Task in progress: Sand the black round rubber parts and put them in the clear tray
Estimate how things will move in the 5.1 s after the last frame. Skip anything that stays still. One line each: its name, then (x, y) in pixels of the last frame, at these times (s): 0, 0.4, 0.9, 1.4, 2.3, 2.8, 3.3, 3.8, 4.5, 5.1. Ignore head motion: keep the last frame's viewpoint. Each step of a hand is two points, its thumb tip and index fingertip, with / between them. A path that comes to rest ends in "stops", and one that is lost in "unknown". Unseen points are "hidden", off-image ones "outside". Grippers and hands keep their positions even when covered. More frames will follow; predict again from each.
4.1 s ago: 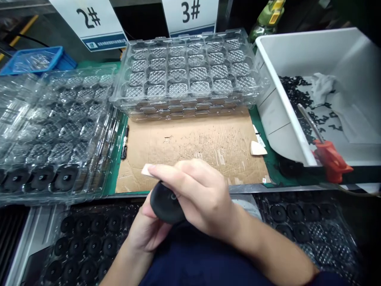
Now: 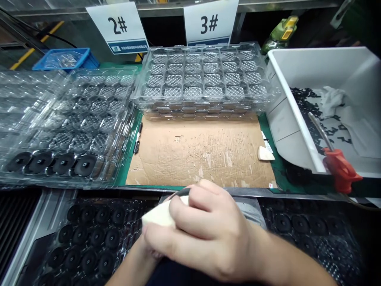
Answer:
black round rubber part: (183, 193) (182, 191) (175, 188) (174, 199) (175, 199) (171, 185) (179, 189) (177, 190) (177, 187) (181, 184)
white wedge sanding sponge: (161, 214) (199, 177) (174, 193) (176, 184) (182, 172) (197, 188) (200, 172) (195, 202) (174, 165) (204, 174)
left hand: (183, 201)/(189, 196) (170, 187)/(184, 178) (177, 191)/(178, 176) (177, 195)/(184, 176) (165, 198)/(181, 179) (156, 190)/(174, 170) (174, 197)/(180, 174) (177, 202)/(179, 173) (179, 197)/(179, 174) (175, 190)/(182, 171)
right hand: (177, 213)/(163, 208) (208, 176)/(199, 173) (176, 198)/(161, 190) (192, 193)/(174, 191) (193, 184)/(176, 177) (202, 186)/(195, 180) (207, 180)/(197, 165) (201, 200)/(187, 192) (193, 184)/(180, 171) (208, 187)/(198, 168)

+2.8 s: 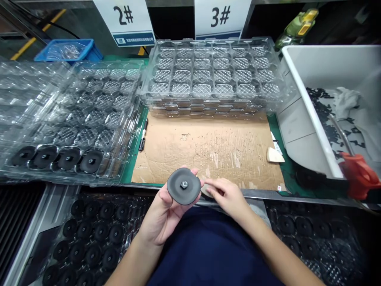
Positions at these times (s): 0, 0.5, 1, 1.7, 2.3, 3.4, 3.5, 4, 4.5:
black round rubber part: (183, 186) (188, 190) (185, 191) (182, 188) (188, 186) (180, 185) (182, 182) (198, 189) (202, 207)
white wedge sanding sponge: (206, 188) (213, 173) (206, 205) (182, 165) (218, 179) (221, 158) stops
left hand: (170, 191)/(185, 170) (188, 199)/(193, 175) (192, 205)/(191, 173) (193, 199)/(190, 175) (190, 193)/(195, 172) (169, 184)/(185, 161) (196, 200)/(171, 151) (210, 206)/(191, 151) (223, 229)/(202, 159)
right hand: (211, 186)/(203, 181) (223, 183)/(213, 167) (216, 203)/(201, 194) (208, 187)/(194, 173) (227, 191)/(216, 171) (223, 170)/(222, 155) (223, 175)/(223, 159) (227, 193)/(223, 176) (229, 217)/(222, 204)

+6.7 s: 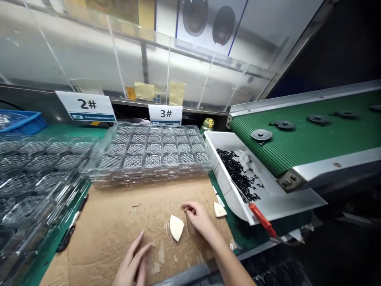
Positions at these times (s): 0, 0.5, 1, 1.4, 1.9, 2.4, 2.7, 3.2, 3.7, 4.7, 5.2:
white wedge sanding sponge: (176, 227) (176, 227) (176, 227) (176, 227) (176, 227) (176, 227) (176, 227) (176, 227) (176, 227) (143, 236) (176, 283)
black round rubber part: (261, 135) (242, 149) (216, 167) outside outside outside outside (180, 264) (131, 242) (145, 260) (158, 274)
left hand: (144, 262)/(153, 246) (149, 267)/(157, 251) (143, 275)/(158, 260) outside outside outside outside (181, 285)/(173, 238) (122, 254)/(129, 231) (154, 260)/(156, 238) (158, 275)/(159, 241)
right hand: (188, 209)/(183, 207) (243, 134)/(254, 121) (210, 173)/(204, 163) outside outside outside outside (167, 278)/(169, 239) (171, 242)/(173, 220) (157, 269)/(147, 251) (177, 285)/(163, 274)

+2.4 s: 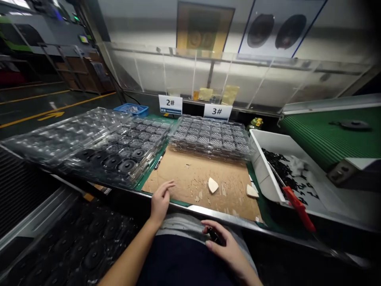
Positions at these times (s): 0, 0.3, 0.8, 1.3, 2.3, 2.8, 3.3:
white wedge sanding sponge: (213, 185) (213, 185) (213, 185) (212, 186) (200, 162) (215, 184) (197, 170)
black round rubber part: (214, 235) (216, 221) (216, 189) (191, 169) (201, 171) (206, 179) hidden
left hand: (172, 190)/(175, 187) (181, 190)/(185, 191) (216, 194)/(212, 183) (188, 170)/(188, 168) (205, 172)/(205, 171) (207, 179)/(205, 174) unknown
right hand: (207, 246)/(203, 226) (207, 227)/(206, 209) (207, 192)/(211, 177) (208, 188)/(211, 179) (208, 171)/(204, 164) (217, 180)/(211, 174) (209, 169)/(201, 166)

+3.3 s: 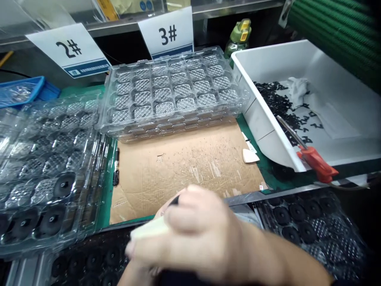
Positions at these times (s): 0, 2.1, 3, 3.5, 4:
white wedge sanding sponge: (152, 230) (159, 216) (168, 209) (200, 213) (172, 199)
black round rubber part: hidden (168, 205) (173, 207) (176, 208) (180, 200)
right hand: (176, 224)/(156, 219) (182, 229)/(159, 215) (206, 214)/(181, 204) (208, 214)/(189, 205) (210, 211)/(184, 205)

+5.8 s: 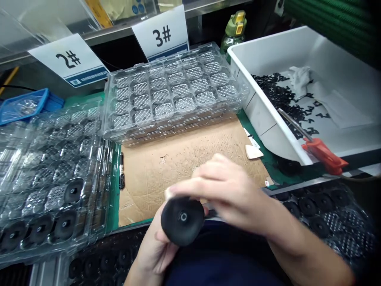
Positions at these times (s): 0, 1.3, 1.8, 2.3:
white wedge sanding sponge: (170, 193) (179, 230) (167, 218) (198, 205)
black round rubber part: (183, 219) (169, 195) (166, 198) (176, 208)
left hand: (168, 228)/(183, 191) (162, 207)/(162, 178) (172, 205)/(167, 179) (166, 215)/(170, 187)
right hand: (198, 195)/(171, 199) (199, 227)/(182, 217) (179, 223)/(156, 211) (211, 198)/(197, 190)

